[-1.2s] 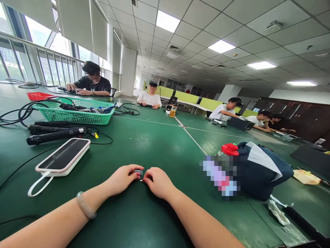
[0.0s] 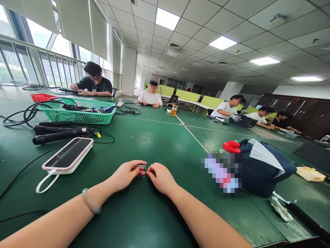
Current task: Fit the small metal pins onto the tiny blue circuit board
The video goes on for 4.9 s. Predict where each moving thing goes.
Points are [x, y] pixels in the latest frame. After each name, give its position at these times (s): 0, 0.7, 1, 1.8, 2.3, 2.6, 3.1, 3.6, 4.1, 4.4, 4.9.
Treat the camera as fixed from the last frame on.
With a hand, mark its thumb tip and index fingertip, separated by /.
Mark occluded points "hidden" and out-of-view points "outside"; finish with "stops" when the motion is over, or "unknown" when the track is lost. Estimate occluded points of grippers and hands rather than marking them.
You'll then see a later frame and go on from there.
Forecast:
small metal pin: [145, 173] [143, 180] [142, 182] [145, 177] hidden hidden hidden [144, 178] [144, 177] [146, 177] [143, 172]
left hand: [143, 168]/[147, 164] [143, 170]/[145, 166] [142, 169]/[144, 165] [141, 171]/[144, 165] [140, 172]/[144, 166] [142, 174]/[144, 169] [143, 178]/[145, 177] [142, 172]/[145, 168] [141, 171]/[144, 167] [143, 173]/[145, 167] [145, 176]/[147, 174]
right hand: [148, 173]/[148, 175] [146, 178]/[144, 180] [146, 179]/[144, 182] [147, 175]/[145, 177] [142, 181]/[142, 182] [146, 174]/[144, 177] [145, 173]/[143, 176] [148, 177]/[147, 178] [147, 179]/[146, 179] [149, 175]/[150, 177] [147, 171]/[145, 174]

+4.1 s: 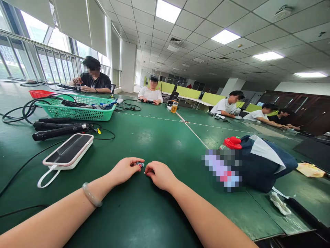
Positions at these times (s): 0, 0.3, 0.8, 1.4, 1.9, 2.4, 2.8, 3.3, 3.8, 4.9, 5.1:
tiny blue circuit board: [140, 164] [141, 165] [142, 167] [143, 165] [142, 166] hidden hidden hidden [130, 154] [140, 162] [142, 162]
left hand: [142, 167]/[144, 162] [143, 168]/[145, 163] [145, 172]/[147, 170] [145, 168]/[149, 165] [145, 168]/[150, 164] [106, 153]/[113, 148] [100, 153]/[105, 150] [105, 150]/[108, 148] [131, 154]/[136, 151] [143, 161]/[143, 163] [144, 163]/[144, 163]
right hand: [148, 174]/[147, 174] [150, 170]/[150, 172] [147, 166]/[145, 169] [146, 168]/[146, 166] [142, 171]/[145, 171] [147, 165]/[151, 169] [149, 164]/[152, 169] [150, 165]/[150, 169] [145, 173]/[145, 167] [145, 165]/[145, 166] [146, 163]/[145, 166]

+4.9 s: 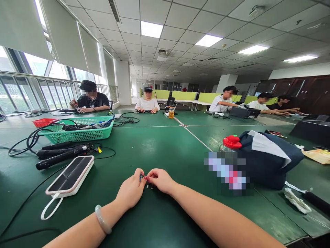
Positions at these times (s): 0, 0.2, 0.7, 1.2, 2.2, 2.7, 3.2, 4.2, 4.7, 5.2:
left hand: [144, 176]/[144, 178] [145, 177]/[146, 177] [144, 179]/[147, 175] [146, 181]/[151, 172] [147, 181]/[151, 174] [146, 180]/[151, 174] [146, 181]/[151, 173] stops

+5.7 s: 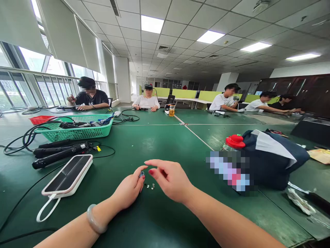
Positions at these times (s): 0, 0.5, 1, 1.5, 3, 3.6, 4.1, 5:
tiny blue circuit board: [142, 174] [140, 174] [143, 176] [145, 178] [148, 179] stops
left hand: [144, 175]/[147, 168] [143, 175]/[146, 168] [144, 179]/[148, 169] [146, 180]/[151, 170] [148, 183]/[155, 174] stops
right hand: [153, 163]/[148, 155] [170, 163]/[173, 160] [146, 181]/[144, 180] [145, 182]/[144, 181] [148, 179]/[152, 188] [150, 182]/[150, 188] stops

